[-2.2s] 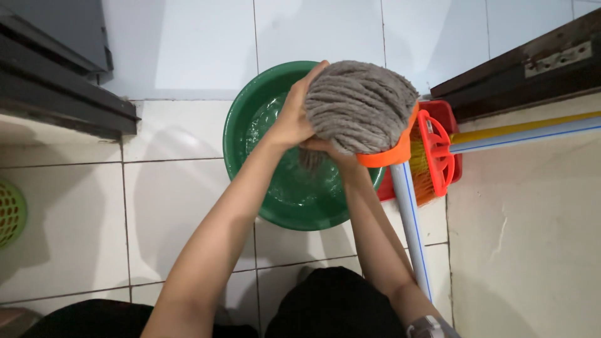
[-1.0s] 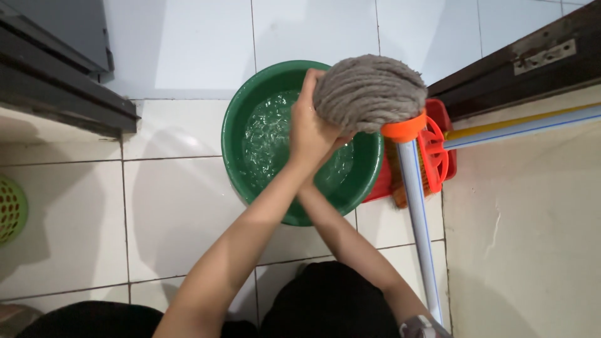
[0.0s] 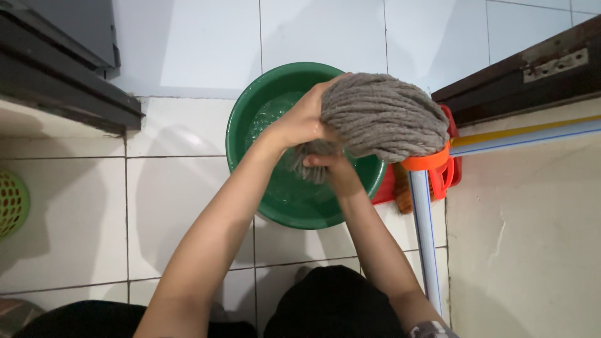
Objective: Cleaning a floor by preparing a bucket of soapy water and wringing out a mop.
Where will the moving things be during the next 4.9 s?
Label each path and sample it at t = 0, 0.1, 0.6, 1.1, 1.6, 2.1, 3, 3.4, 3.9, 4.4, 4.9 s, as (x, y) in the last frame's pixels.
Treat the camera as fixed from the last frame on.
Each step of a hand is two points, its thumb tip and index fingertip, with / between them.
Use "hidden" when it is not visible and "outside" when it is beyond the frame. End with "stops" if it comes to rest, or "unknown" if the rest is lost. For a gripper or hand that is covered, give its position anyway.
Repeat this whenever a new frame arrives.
string mop with grey head, orange socket and blue-striped handle: (413, 150) (416, 155) (396, 163) (395, 161) (374, 147) (391, 158) (392, 174) (394, 166) (403, 179) (399, 163) (356, 135)
left hand: (344, 136)/(360, 77) (345, 141)/(362, 81) (345, 140)/(350, 93) (352, 187)/(370, 105) (352, 127)/(347, 95) (368, 137)/(358, 97) (338, 166)/(357, 75) (331, 129)/(334, 89) (341, 126)/(337, 107) (331, 132)/(332, 108) (291, 103)/(290, 80)
right hand: (307, 163)/(305, 136) (309, 165)/(303, 137) (299, 160)/(300, 141) (350, 137)/(326, 118) (320, 163)/(337, 146) (291, 145)/(317, 124) (312, 155)/(331, 130) (308, 162)/(322, 137) (309, 140)/(312, 125) (309, 154)/(315, 142) (343, 189)/(378, 150)

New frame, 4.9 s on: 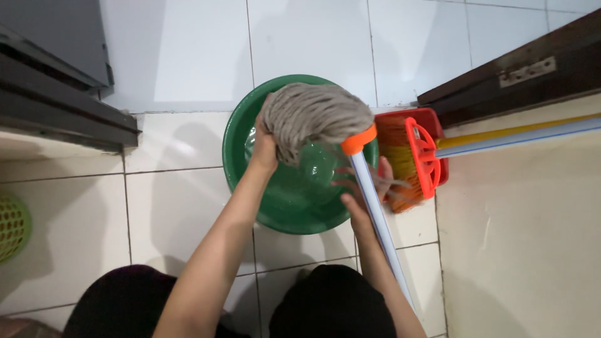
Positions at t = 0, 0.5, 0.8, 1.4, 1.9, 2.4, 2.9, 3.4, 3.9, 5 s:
string mop with grey head, orange socket and blue-striped handle: (349, 146) (338, 148) (369, 139) (413, 99) (432, 50) outside hidden hidden hidden hidden
left hand: (287, 119)/(285, 96) (282, 134)/(283, 124) (304, 149)/(295, 115) (255, 117)/(243, 70) (471, 56)/outside unknown
right hand: (340, 199)/(371, 159) (358, 204)/(364, 171) (400, 187)/(398, 162) (434, 75)/(412, 87) (346, 86)/(352, 89) (381, 61)/(385, 58) unknown

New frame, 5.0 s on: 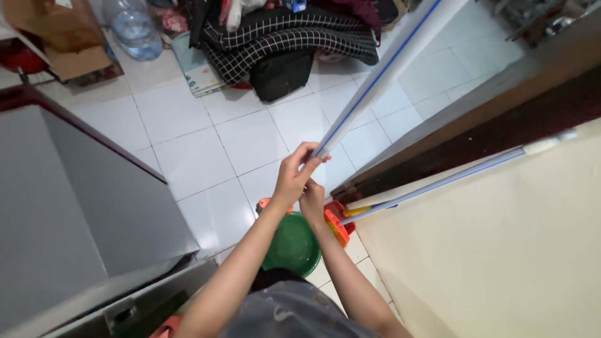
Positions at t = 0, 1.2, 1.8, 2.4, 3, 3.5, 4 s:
string mop with grey head, orange socket and blue-striped handle: (321, 150) (330, 59) (345, 47) (393, 16) (431, 2) outside outside
left hand: (320, 157)/(324, 151) (325, 58)/(330, 54) (342, 33)/(347, 27) (390, 6)/(394, 1) outside outside outside
right hand: (299, 186)/(295, 178) (314, 80)/(318, 77) (324, 67)/(327, 68) (367, 39)/(368, 37) (406, 23)/(407, 23) (434, 15)/(433, 17) outside

